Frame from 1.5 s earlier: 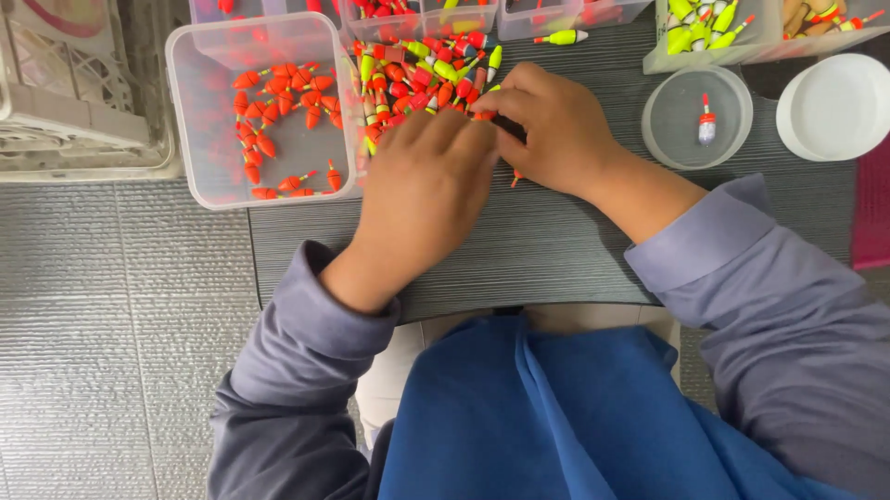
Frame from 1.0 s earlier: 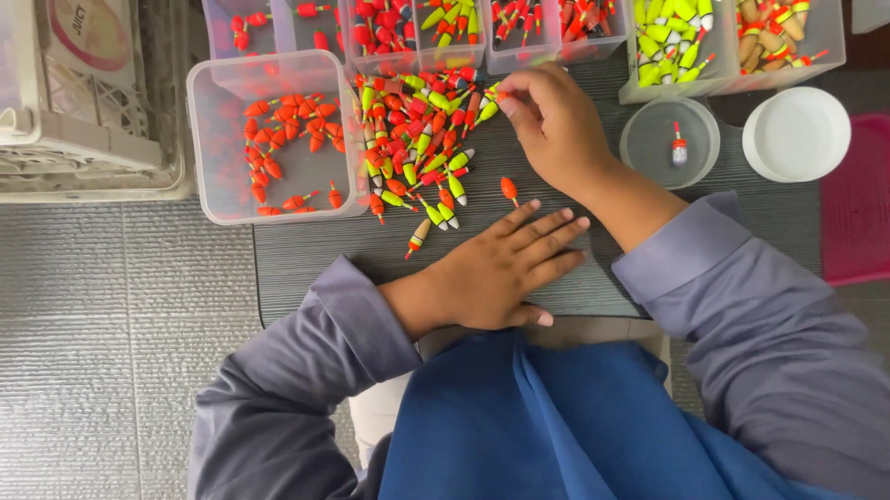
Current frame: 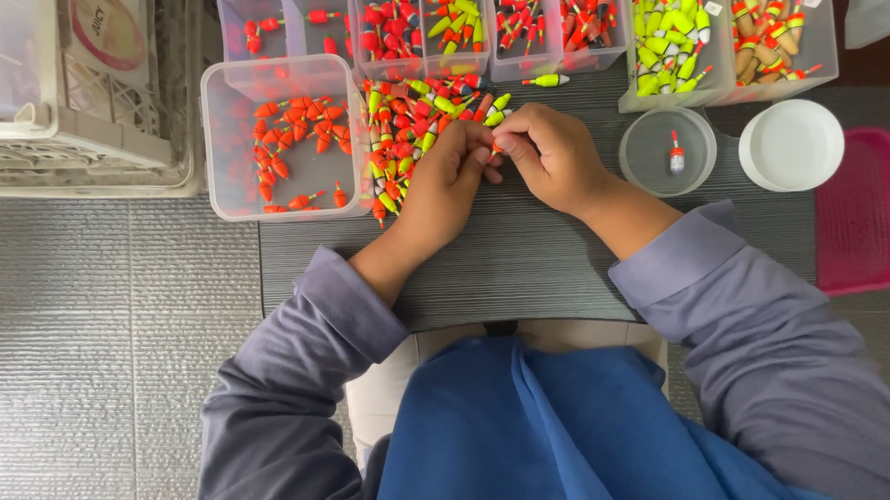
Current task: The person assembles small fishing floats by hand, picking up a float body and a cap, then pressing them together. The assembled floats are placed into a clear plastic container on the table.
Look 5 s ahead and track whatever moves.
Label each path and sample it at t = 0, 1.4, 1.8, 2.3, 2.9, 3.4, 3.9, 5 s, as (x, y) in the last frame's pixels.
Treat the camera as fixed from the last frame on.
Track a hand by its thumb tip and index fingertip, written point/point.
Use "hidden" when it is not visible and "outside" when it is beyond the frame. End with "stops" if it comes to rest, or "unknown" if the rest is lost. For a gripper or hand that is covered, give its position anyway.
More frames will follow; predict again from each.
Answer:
left hand: (480, 152)/(497, 144) (475, 150)/(477, 150) stops
right hand: (503, 133)/(498, 133) (486, 151)/(489, 131) (485, 147)/(493, 129) (489, 146)/(490, 126) (490, 143)/(489, 133) (493, 140)/(495, 128) (482, 155)/(491, 125) (489, 144)/(489, 127)

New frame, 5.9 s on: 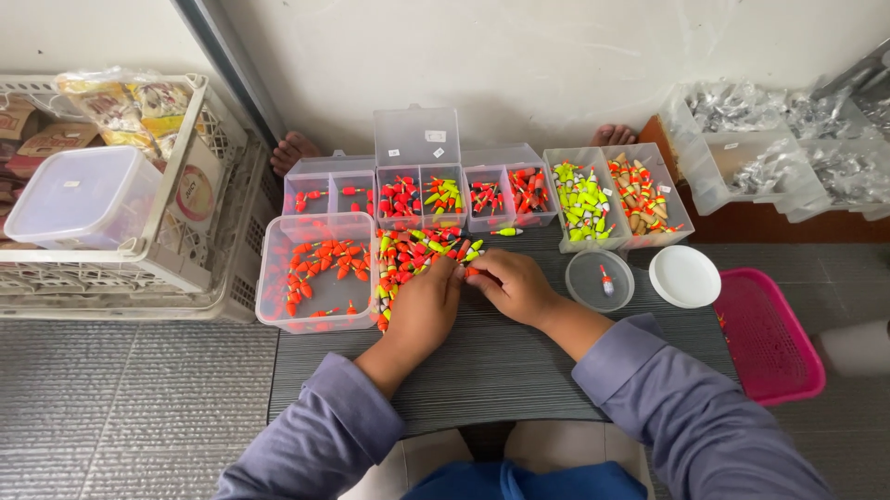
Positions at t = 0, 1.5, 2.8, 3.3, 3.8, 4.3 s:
yellow and white fishing float: hidden (474, 263) (464, 279) stops
left hand: (459, 273)/(457, 279) (499, 334)/(496, 324) (451, 277)/(448, 284) (448, 274)/(446, 285) (450, 273)/(444, 293) (451, 278)/(447, 298)

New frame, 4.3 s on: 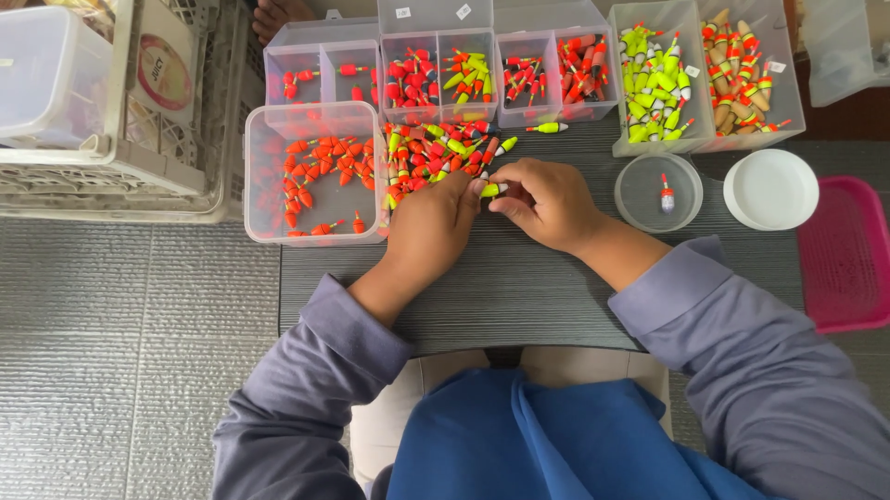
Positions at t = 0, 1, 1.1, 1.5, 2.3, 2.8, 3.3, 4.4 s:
yellow and white fishing float: (491, 190) (491, 193) (489, 191) (491, 190) (487, 188) (487, 188) (659, 75) hidden
yellow and white fishing float: (549, 128) (549, 128) (549, 128) (549, 128) (549, 128) (549, 128) (549, 128) (485, 186)
left hand: (477, 185)/(470, 208) (482, 187)/(472, 208) (477, 183)/(471, 205) (481, 184)/(474, 202) (476, 180)/(471, 194) (476, 180)/(470, 190) (472, 180)/(471, 179) (476, 188)/(486, 171)
right hand: (491, 200)/(495, 181) (493, 197)/(496, 187) (488, 200)/(495, 182) (493, 192)/(496, 183) (497, 188)/(493, 182) (491, 195)/(495, 181) (651, 82)/(675, 76) (498, 191)/(500, 179)

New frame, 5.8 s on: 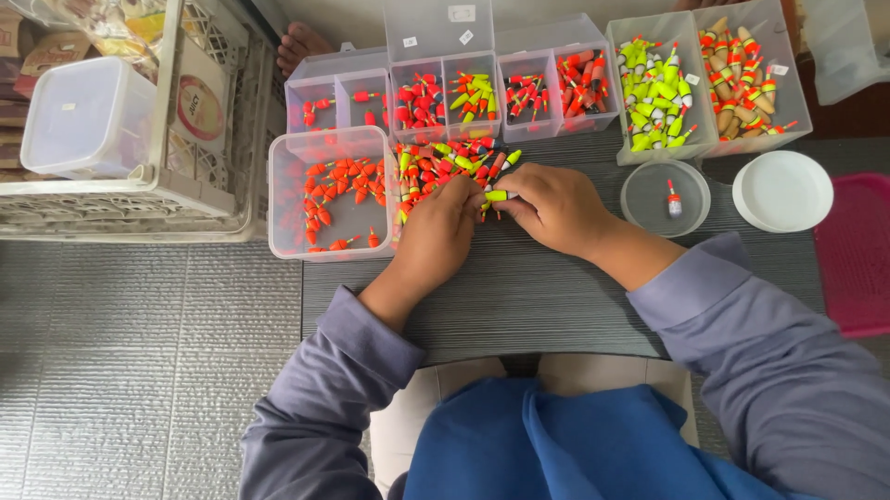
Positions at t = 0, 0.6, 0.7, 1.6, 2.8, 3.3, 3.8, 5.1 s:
right hand: (499, 204)/(500, 186) (502, 197)/(502, 182) (503, 198)/(503, 183) (504, 196)/(507, 188) (501, 200)/(502, 187) (503, 199)/(505, 187) (505, 199)/(508, 193) (679, 81)/(681, 58)

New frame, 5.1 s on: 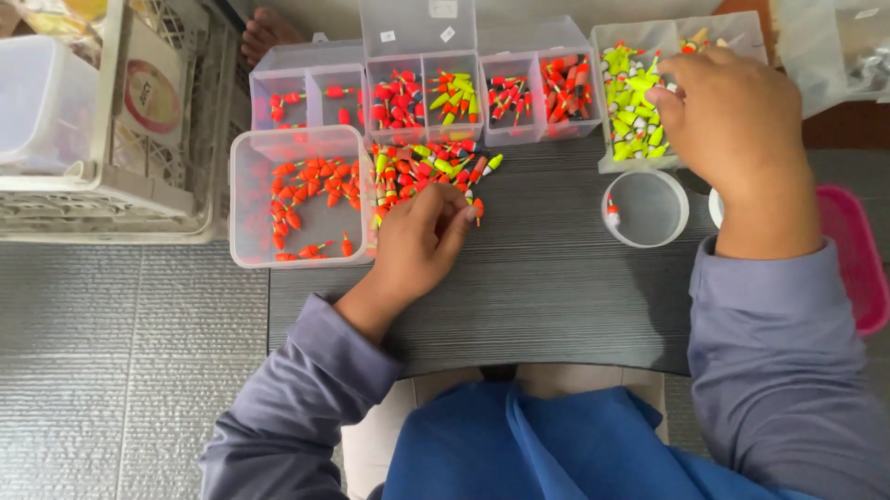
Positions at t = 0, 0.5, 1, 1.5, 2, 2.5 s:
right hand: (663, 94)/(665, 70) (483, 218)/(479, 205) (475, 224)/(481, 204) (477, 217)/(479, 199) stops

